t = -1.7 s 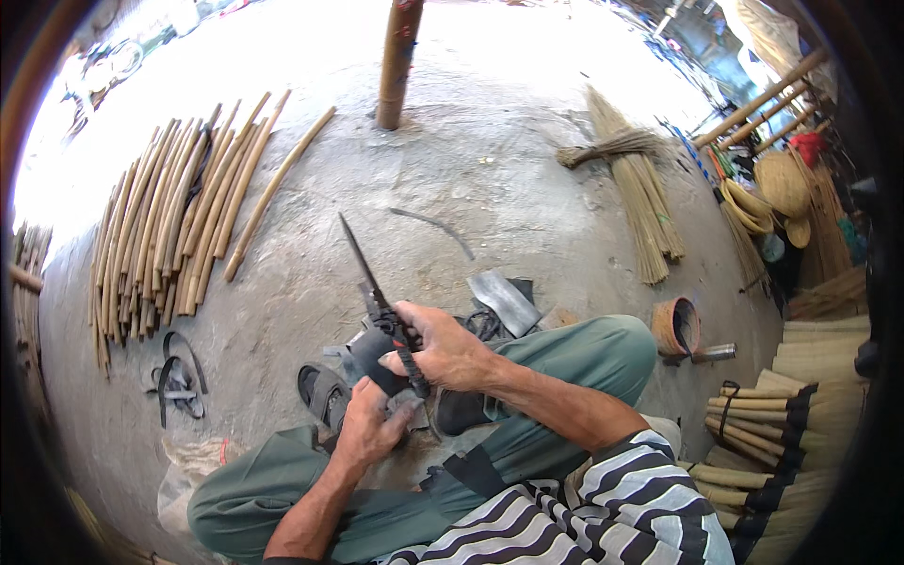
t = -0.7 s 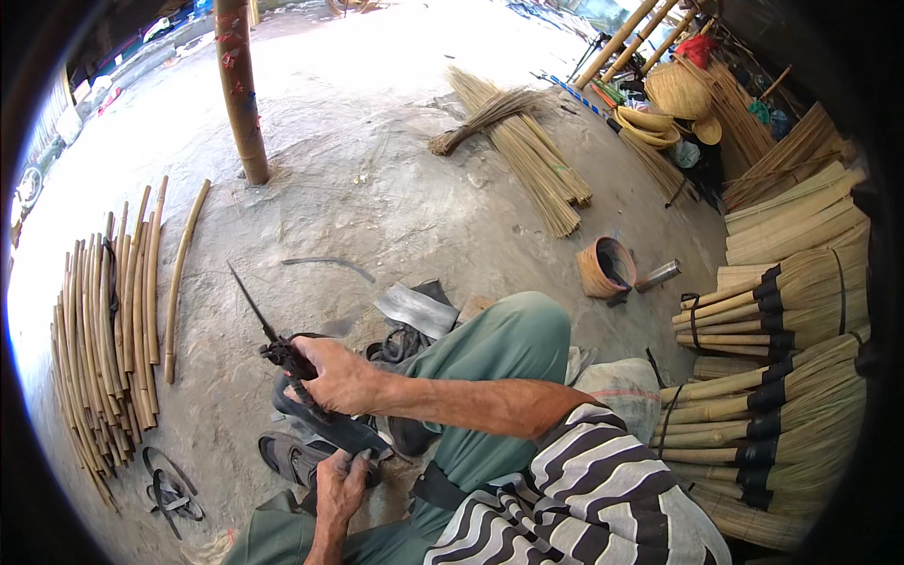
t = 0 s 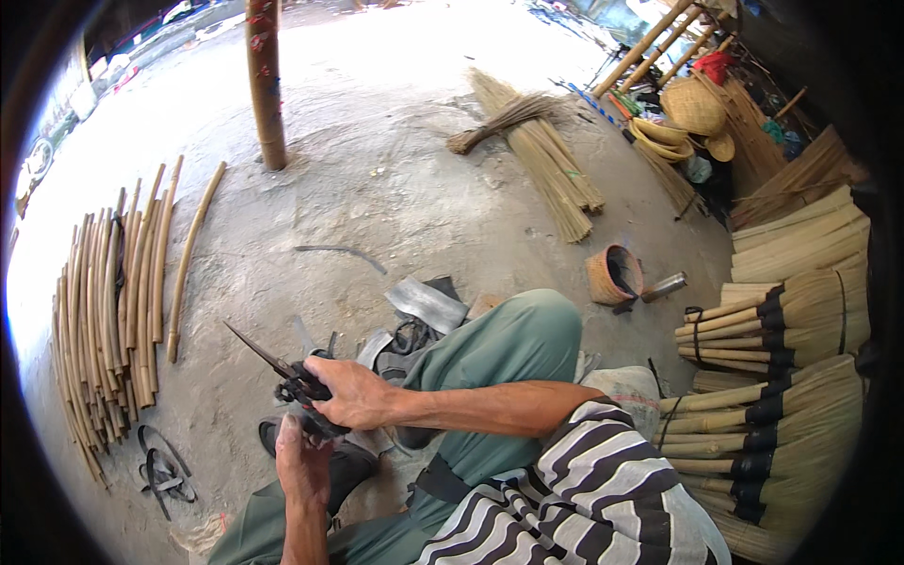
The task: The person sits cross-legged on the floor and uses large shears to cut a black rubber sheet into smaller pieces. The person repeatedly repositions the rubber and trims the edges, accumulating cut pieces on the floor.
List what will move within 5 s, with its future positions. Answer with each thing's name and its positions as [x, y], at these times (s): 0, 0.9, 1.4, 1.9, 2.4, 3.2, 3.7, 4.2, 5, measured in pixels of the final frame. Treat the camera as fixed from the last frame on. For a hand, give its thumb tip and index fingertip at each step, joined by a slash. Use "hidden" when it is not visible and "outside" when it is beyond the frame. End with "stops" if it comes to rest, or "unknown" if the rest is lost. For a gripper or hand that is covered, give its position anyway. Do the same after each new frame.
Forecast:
large metal shears: [290, 376] [298, 384] [304, 399] stops
black rubber sheet: [309, 422] [224, 399] [242, 398] [255, 398] [255, 401] stops
left hand: [294, 420]/[305, 406] [222, 409]/[225, 396] [243, 407]/[246, 398] [258, 411]/[258, 399] [262, 413]/[259, 398] [270, 416]/[266, 404] [275, 415]/[271, 403] [266, 415]/[263, 402] [275, 415]/[273, 402]
right hand: [312, 403]/[316, 382] [317, 415]/[337, 397] [339, 424]/[331, 395] [341, 425]/[329, 391] [331, 428]/[335, 397] [337, 430]/[342, 400] [330, 425]/[334, 395] stops

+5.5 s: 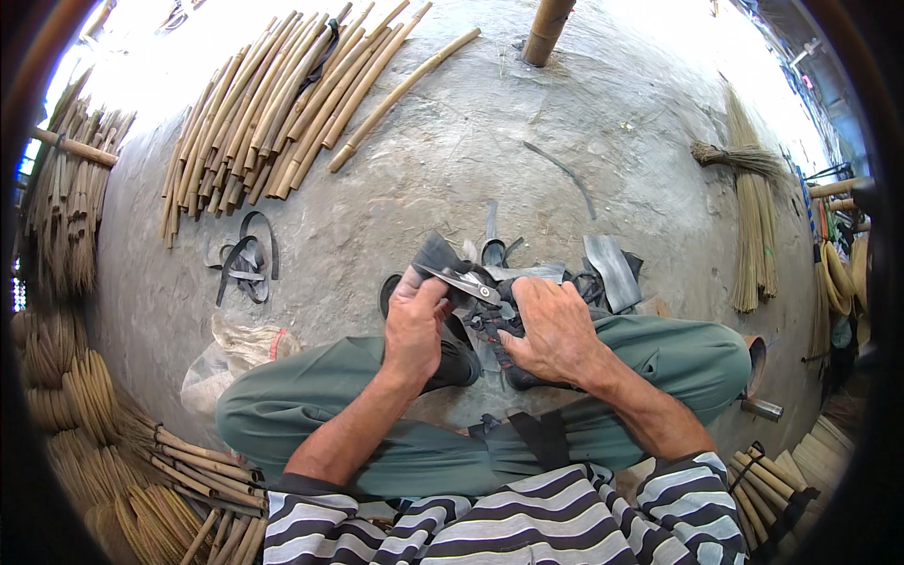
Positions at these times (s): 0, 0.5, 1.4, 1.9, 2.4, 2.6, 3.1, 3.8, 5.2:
left hand: [440, 273]/[447, 259] [440, 271]/[447, 253] [436, 274]/[443, 259] [450, 281]/[458, 268] [454, 287]/[460, 266] [454, 287]/[461, 271] [442, 277]/[450, 258] [439, 275]/[444, 256] [443, 278]/[448, 263]

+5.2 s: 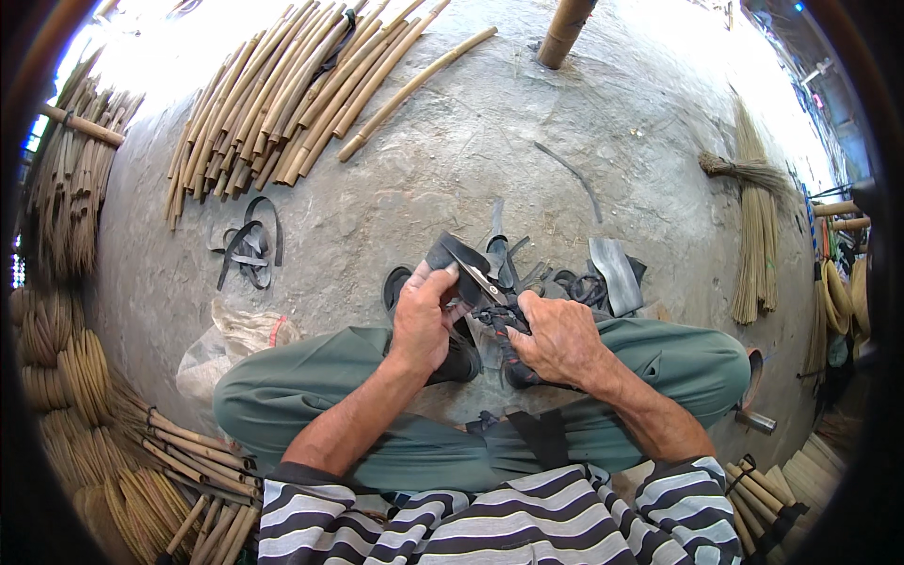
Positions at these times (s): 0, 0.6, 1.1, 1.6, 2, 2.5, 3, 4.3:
left hand: [452, 270]/[457, 256] [455, 275]/[460, 260] [462, 278]/[470, 263] [449, 260]/[455, 248] [469, 273]/[476, 260] [464, 278]/[469, 263] [450, 269]/[460, 259] [454, 270]/[461, 254]
right hand: [504, 335]/[533, 318] [506, 333]/[532, 314] [507, 324]/[533, 297] [514, 333]/[536, 312] [516, 330]/[541, 310] [512, 327]/[534, 300] stops

